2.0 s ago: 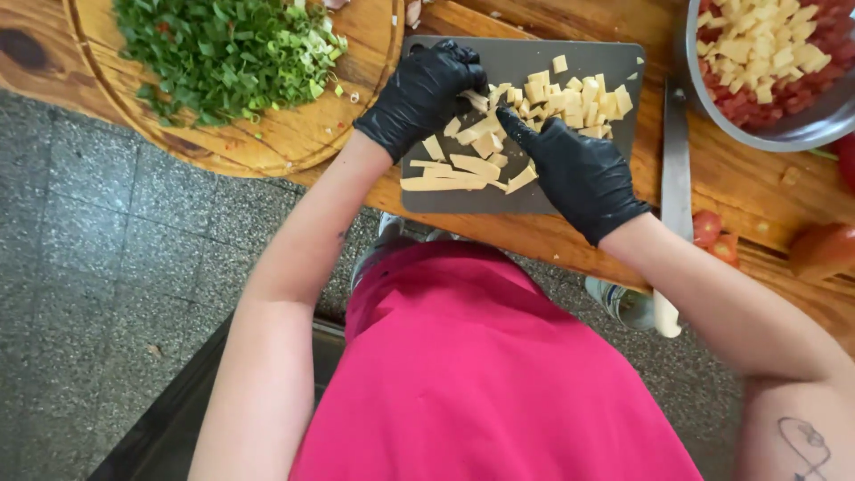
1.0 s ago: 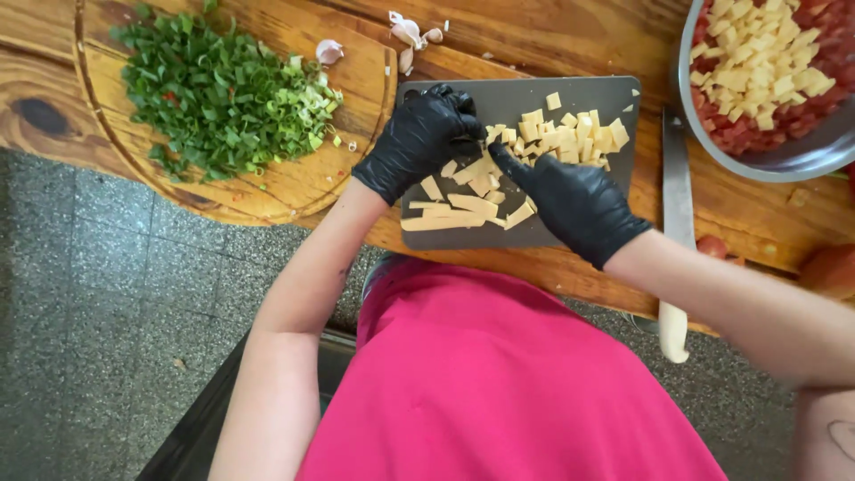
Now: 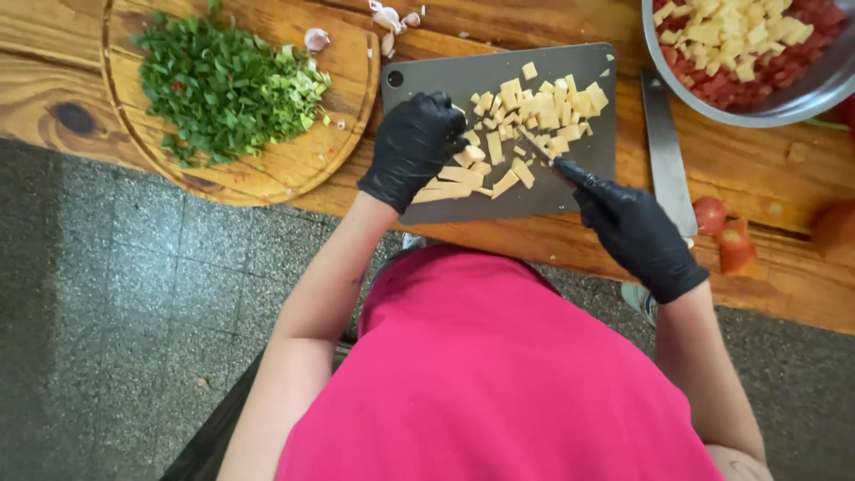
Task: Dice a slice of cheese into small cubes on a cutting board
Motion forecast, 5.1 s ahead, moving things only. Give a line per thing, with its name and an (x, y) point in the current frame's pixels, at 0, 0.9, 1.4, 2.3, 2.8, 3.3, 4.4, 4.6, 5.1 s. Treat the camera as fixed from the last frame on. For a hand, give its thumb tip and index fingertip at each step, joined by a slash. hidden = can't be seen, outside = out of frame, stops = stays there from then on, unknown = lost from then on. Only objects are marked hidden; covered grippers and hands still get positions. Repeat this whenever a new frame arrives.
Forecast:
small paring knife: (554, 163) (514, 133) (480, 103) (466, 101) (466, 104) (473, 118) (509, 144) (489, 137) (485, 140)
bunch of short cheese strips: (461, 120) (448, 88) (449, 94) (451, 97) (444, 91) (451, 102) (461, 109) (461, 110) (467, 107)
left hand: (461, 140)/(451, 136) (440, 95)/(458, 76) (444, 89)/(459, 87) (443, 91)/(458, 83) (461, 98)/(466, 95) (464, 98)/(466, 106) (467, 125)/(456, 99) (471, 123)/(455, 98) (471, 118)/(457, 91)
right hand: (583, 205)/(564, 163) (529, 158)/(508, 123) (513, 134)/(474, 95) (504, 138)/(464, 93) (505, 149)/(464, 97) (514, 157)/(469, 106) (513, 183)/(516, 153) (496, 181)/(491, 154) (519, 189)/(489, 139)

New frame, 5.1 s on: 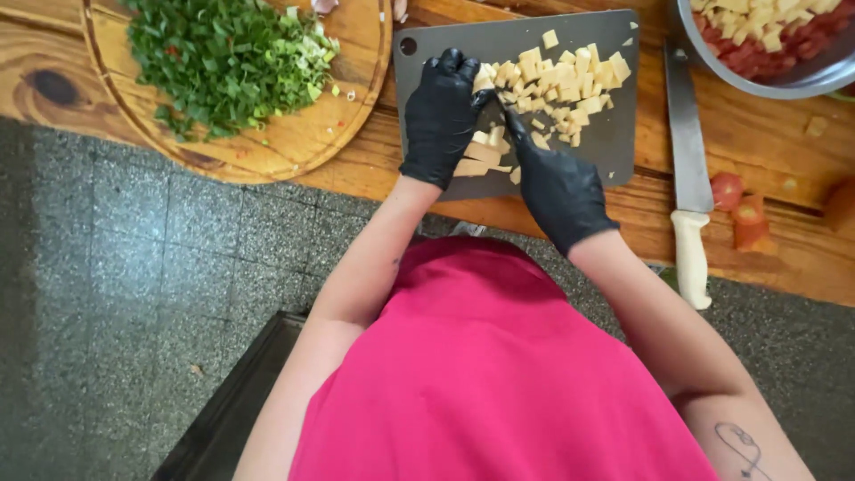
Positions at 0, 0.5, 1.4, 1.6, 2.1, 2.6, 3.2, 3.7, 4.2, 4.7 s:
small paring knife: (508, 114) (494, 100) (485, 94) (489, 107) (479, 105) (491, 114) (487, 126) (565, 152) (601, 154) (532, 144)
bunch of short cheese strips: (484, 80) (474, 83) (469, 82) (471, 83) (461, 88) (462, 88) (463, 87) hidden hidden hidden
short cheese piece: hidden hidden hidden hidden hidden hidden hidden (518, 132) (529, 130) (431, 84)
left hand: (489, 91)/(475, 62) (475, 98)/(468, 62) (470, 93)/(465, 59) (472, 94)/(461, 63) (466, 97)/(448, 54) (464, 102)/(442, 55) (452, 102)/(442, 62) (488, 127)/(513, 103) (522, 140)/(522, 123) (430, 93)/(436, 78)
right hand: (542, 166)/(512, 113) (526, 144)/(495, 92) (505, 130)/(480, 88) (522, 149)/(488, 105) (513, 140)/(475, 94) (512, 150)/(494, 110) (515, 176)/(483, 117) (578, 182)/(569, 142) (605, 187)/(606, 159) (558, 174)/(535, 137)

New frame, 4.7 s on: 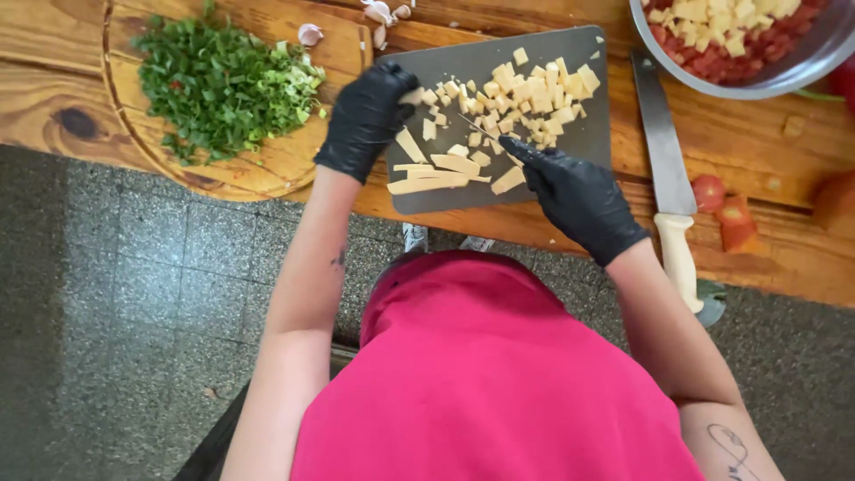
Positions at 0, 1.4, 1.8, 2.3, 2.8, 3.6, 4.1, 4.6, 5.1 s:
small paring knife: (505, 146) (450, 114) (460, 126) (465, 123) (497, 147) (457, 126) (456, 132) (474, 138) (559, 146)
short cheese piece: (413, 96) (428, 100) (433, 108) (430, 112) (433, 104) (438, 106) (435, 106) (433, 99) hidden
left hand: (412, 104)/(417, 90) (428, 107)/(448, 89) (431, 110)/(439, 104) (426, 122)/(441, 101) (433, 118)/(427, 100) (442, 107)/(429, 96) (438, 105)/(428, 105) (418, 103)/(433, 83) (445, 166)/(447, 149)
right hand: (531, 173)/(507, 139) (496, 139)/(453, 104) (506, 153)/(455, 118) (491, 149)/(483, 136) (506, 167)/(499, 129) (480, 164)/(471, 147) (476, 172)/(472, 163) (490, 158)/(476, 133) (572, 176)/(568, 134)

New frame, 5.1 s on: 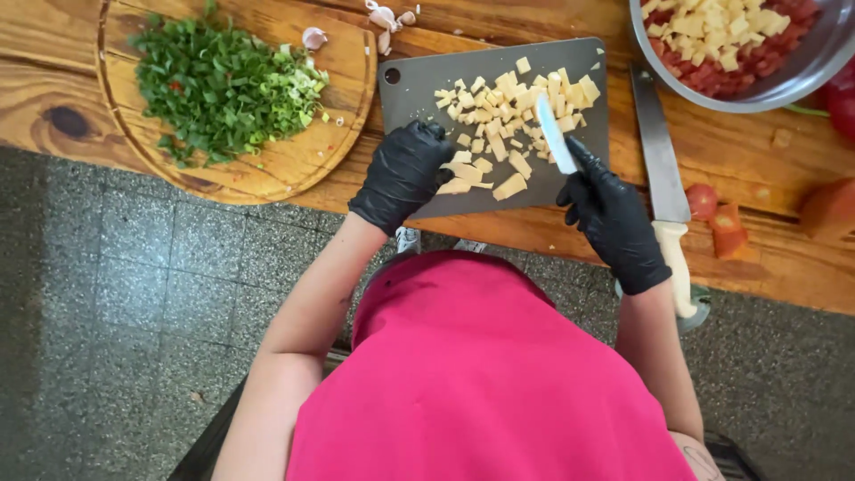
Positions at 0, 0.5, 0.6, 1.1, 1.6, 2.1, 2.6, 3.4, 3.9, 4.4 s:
small paring knife: (562, 158) (557, 151) (545, 149) (503, 127) (520, 130) (472, 145) (462, 143) (457, 137) (474, 148) (512, 154)
medium cheese strip: (462, 172) (458, 162) (453, 148) (473, 154) (429, 125) (438, 125) (437, 132) (438, 133) (433, 132) (429, 131)
left hand: (447, 174)/(450, 158) (450, 166)/(447, 136) (440, 155)/(440, 134) (471, 179)/(466, 137) (430, 125)/(428, 115) (420, 126)/(442, 111) (425, 124)/(449, 118) (457, 141)/(450, 138) (459, 143)/(450, 139) (424, 143)/(427, 116)
right hand: (575, 187)/(571, 146) (567, 174)/(558, 160) (555, 176)/(550, 161) (484, 161)/(502, 132) (530, 157)/(526, 126) (485, 157)/(489, 161) (477, 150)/(475, 149) (459, 141)/(464, 152) (487, 157)/(486, 155) (529, 188)/(524, 156)

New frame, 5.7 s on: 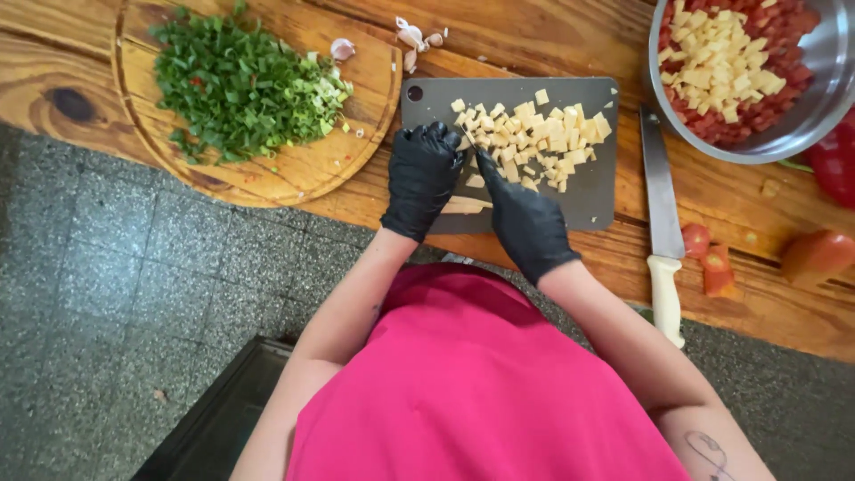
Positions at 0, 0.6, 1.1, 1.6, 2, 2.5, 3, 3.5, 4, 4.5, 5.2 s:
small paring knife: (480, 152) (477, 157) (479, 159) (480, 165) (473, 174) (561, 183) (561, 198) (534, 192) (550, 188) (491, 186) (516, 188)
long cheese strip: (458, 208) (458, 208) (458, 208) (458, 208) (458, 208) (458, 208) (479, 199) (477, 123) (491, 227) (458, 212) (479, 215)
left hand: (460, 149)/(455, 150) (458, 142)/(453, 151) (457, 159)/(441, 155) (463, 142)/(437, 149) (456, 154)/(442, 128) (426, 180)/(436, 142) (464, 211)/(458, 188) (457, 126)/(463, 111) (477, 233)/(481, 198) (443, 216)/(446, 201) (470, 220)/(474, 206)
right hand: (503, 199)/(483, 159) (496, 195)/(479, 159) (494, 208)/(481, 184) (509, 213)/(489, 184) (498, 211)/(473, 182) (563, 214)/(563, 185) (566, 225)/(565, 207) (534, 222)/(538, 206) (520, 231)/(551, 198) (485, 210)/(496, 190) (485, 221)/(508, 197)

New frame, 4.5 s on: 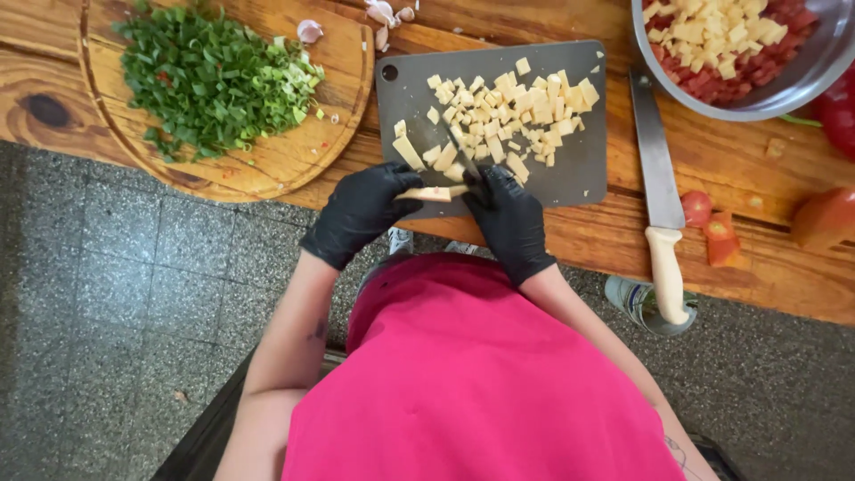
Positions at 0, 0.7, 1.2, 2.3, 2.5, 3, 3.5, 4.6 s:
small paring knife: (470, 166) (494, 165) (477, 174) (486, 199) (474, 196) (468, 195) (459, 194) (455, 198)
long cheese strip: (432, 194) (453, 195) (443, 193) (435, 193) (434, 194) (429, 193) (422, 190) (442, 194)
left hand: (422, 201)/(425, 184) (449, 202)/(452, 187) (430, 206)/(431, 175) (413, 205)/(404, 156) (411, 199)/(410, 169) (413, 195)/(405, 189) (407, 193)/(407, 191) (441, 199)/(446, 186)
right hand: (466, 192)/(475, 169) (465, 203)/(486, 176) (470, 202)/(483, 179) (492, 209)/(489, 193) (479, 211)/(477, 200) (485, 214)/(468, 185) (479, 202)/(466, 182) (477, 205)/(476, 188)

